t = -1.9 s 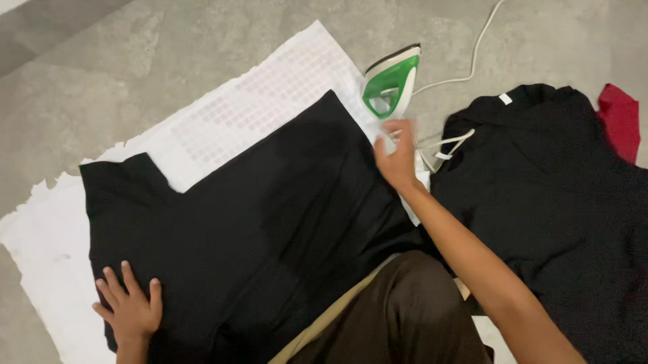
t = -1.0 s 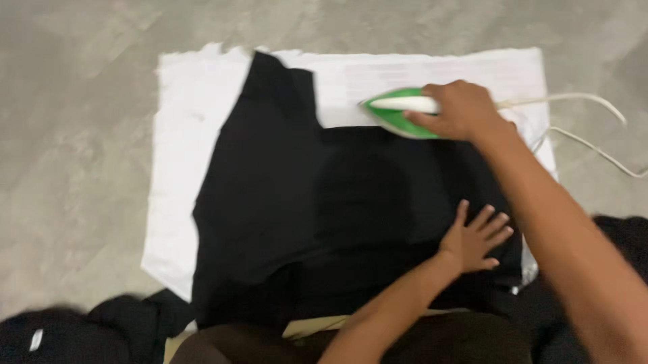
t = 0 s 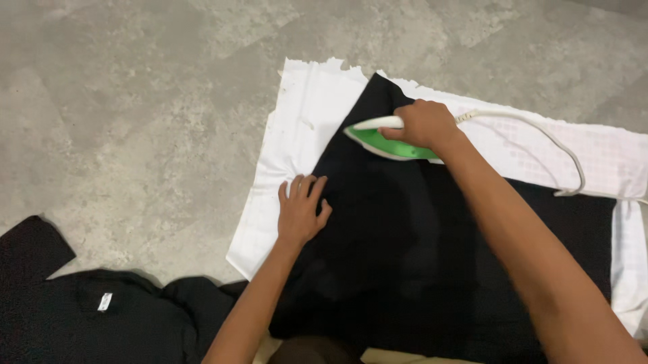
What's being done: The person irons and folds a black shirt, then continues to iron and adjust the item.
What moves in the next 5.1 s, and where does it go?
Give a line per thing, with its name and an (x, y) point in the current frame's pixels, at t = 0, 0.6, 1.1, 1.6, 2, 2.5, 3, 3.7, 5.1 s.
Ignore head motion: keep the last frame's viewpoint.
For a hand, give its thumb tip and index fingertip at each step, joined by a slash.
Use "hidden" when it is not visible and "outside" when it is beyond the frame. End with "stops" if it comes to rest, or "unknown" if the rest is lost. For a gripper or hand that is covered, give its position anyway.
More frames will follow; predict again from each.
green and white iron: (397, 138) (405, 110) (489, 115) (514, 120) (426, 129) (390, 131) (405, 124) (415, 113) (404, 129)
left hand: (324, 202)/(325, 177) (324, 200)/(322, 180) (355, 176)/(341, 178) (431, 134)/(434, 131) (371, 171)/(342, 139) (378, 175)/(333, 135) (380, 177)/(332, 139) (380, 175)/(328, 141) (379, 175)/(327, 141)
right hand: (378, 132)/(401, 125) (395, 88)/(417, 93) (480, 90)/(507, 111) (506, 97)/(535, 114) (409, 116)/(430, 110) (374, 127)/(395, 119) (387, 117)/(412, 112) (400, 95)/(429, 97) (387, 124)/(410, 118)

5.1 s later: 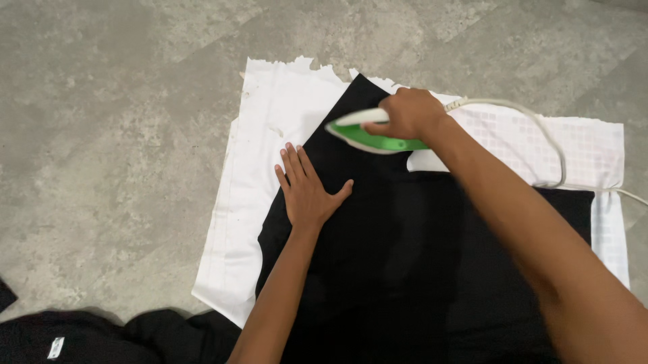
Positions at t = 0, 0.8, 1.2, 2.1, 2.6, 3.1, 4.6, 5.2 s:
green and white iron: (381, 131) (392, 116) (396, 211) (342, 205) (489, 216) (392, 221) (557, 255) (400, 212)
left hand: (357, 183)/(299, 149) (328, 176)/(322, 145) (305, 185)/(303, 147) (319, 251)/(275, 183) (317, 253)/(273, 184) (317, 252)/(275, 183) (516, 181)/(521, 170) (300, 223)/(294, 193)
right hand: (362, 127)/(386, 119) (376, 105)/(407, 105) (371, 208)/(395, 198) (318, 205)/(344, 192) (473, 209)/(496, 205) (366, 223)/(384, 215) (542, 260)/(557, 252) (377, 208)/(396, 203)

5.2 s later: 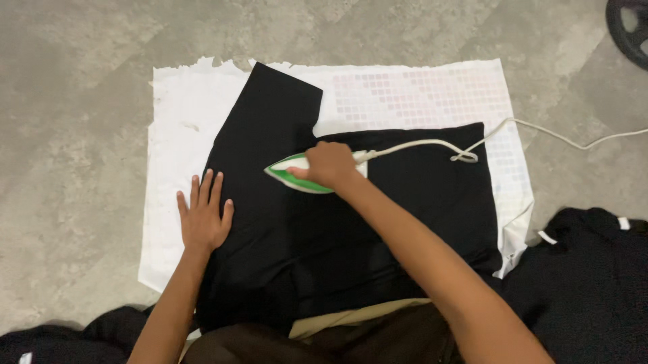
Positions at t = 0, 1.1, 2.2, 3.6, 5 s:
green and white iron: (314, 171) (454, 154) (254, 182) (400, 179) (416, 184)
left hand: (230, 200)/(221, 176) (233, 202)/(222, 174) (194, 204)/(173, 178) (212, 194)/(210, 176) (214, 196)/(211, 177)
right hand: (289, 170)/(312, 165) (442, 147)/(463, 147) (230, 191)/(257, 174) (386, 184)/(413, 181) (400, 188)/(431, 184)

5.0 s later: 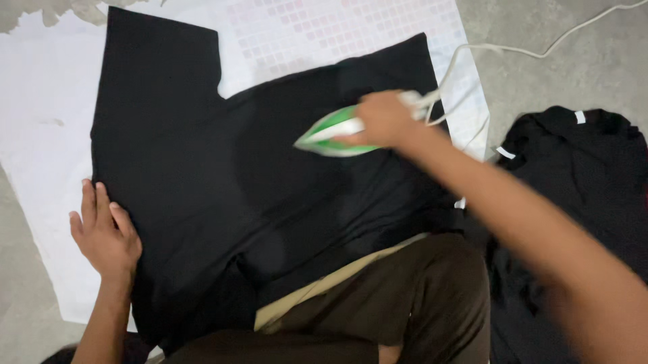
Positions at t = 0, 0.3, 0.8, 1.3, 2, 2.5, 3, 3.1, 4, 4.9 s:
green and white iron: (352, 129) (405, 110) (376, 140) (211, 190) (188, 193) (405, 118) (332, 153) (382, 135) (392, 96) (185, 147)
left hand: (111, 206)/(99, 184) (114, 204)/(100, 184) (107, 210)/(95, 189) (76, 233)/(60, 197) (102, 214)/(77, 184) (122, 209)/(104, 181) (121, 207)/(102, 178) (123, 207)/(103, 178) (120, 211)/(100, 179) (116, 208)/(83, 178)
right hand: (334, 140)/(370, 125) (393, 122)/(420, 109) (368, 155)/(396, 138) (181, 208)/(219, 183) (158, 216)/(182, 191) (391, 121)/(417, 110) (308, 169)/(345, 155) (369, 148)/(407, 137) (377, 87)/(409, 84) (142, 162)/(172, 141)

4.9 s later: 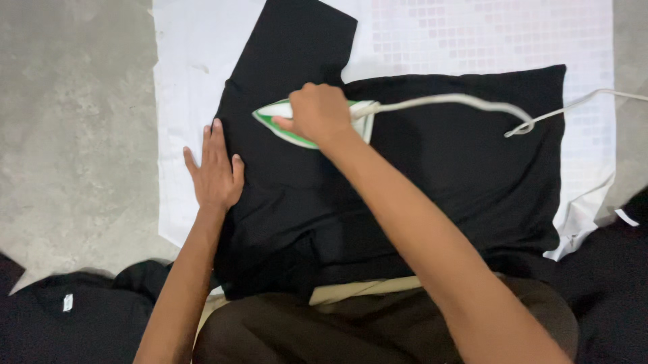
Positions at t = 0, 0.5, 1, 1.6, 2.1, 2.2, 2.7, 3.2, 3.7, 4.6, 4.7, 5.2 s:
green and white iron: (312, 120) (362, 130) (462, 136) (536, 170) (418, 174) (468, 167) (399, 156) (280, 155) (285, 150) (434, 140) (387, 144) (489, 132)
left hand: (236, 157)/(220, 124) (241, 159)/(229, 126) (239, 157)/(229, 128) (239, 159)/(228, 130) (241, 160)/(228, 130) (239, 161)/(226, 130) (232, 160)/(218, 130) (202, 163)/(189, 135) (231, 173)/(201, 131) (241, 161)/(237, 133) (240, 162)/(236, 134) (236, 161)/(231, 131)
right hand: (276, 123)/(301, 112) (336, 139)/(358, 121) (441, 145)/(483, 139) (525, 179)/(551, 167) (392, 188)/(426, 181) (452, 179)/(486, 171) (382, 166)/(402, 142) (255, 165)/(275, 143) (257, 154)/(280, 139) (410, 145)/(446, 142) (357, 152)/(392, 145) (472, 129)/(495, 127)

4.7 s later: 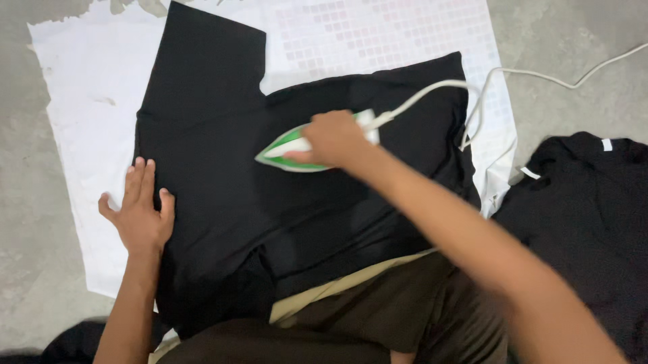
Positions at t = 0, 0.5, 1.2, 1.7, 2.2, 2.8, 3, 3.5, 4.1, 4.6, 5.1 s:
green and white iron: (312, 146) (402, 120) (210, 154) (415, 127) (355, 132) (475, 123) (475, 126) (485, 130) (479, 129) (497, 117) (502, 109)
black T-shirt: (304, 184) (304, 184) (304, 184) (304, 184) (304, 184) (304, 184) (304, 184) (310, 183) (296, 193) (291, 168) (300, 169)
left hand: (162, 190)/(152, 161) (159, 190)/(147, 159) (163, 191)/(127, 160) (156, 190)/(129, 159) (158, 188)/(142, 158) (157, 187)/(142, 160) (146, 176)/(127, 154) (140, 188)/(133, 192) (119, 194)/(108, 196) (93, 93)/(85, 100) (395, 75)/(404, 69)
right hand: (283, 158)/(318, 146) (385, 119)/(407, 114) (170, 159)/(205, 141) (398, 125)/(421, 119) (336, 140)/(365, 129) (470, 107)/(487, 119) (476, 103)/(503, 134) (502, 105)/(506, 120) (496, 104)/(498, 133) (525, 95)/(523, 134) (532, 93)/(526, 131)

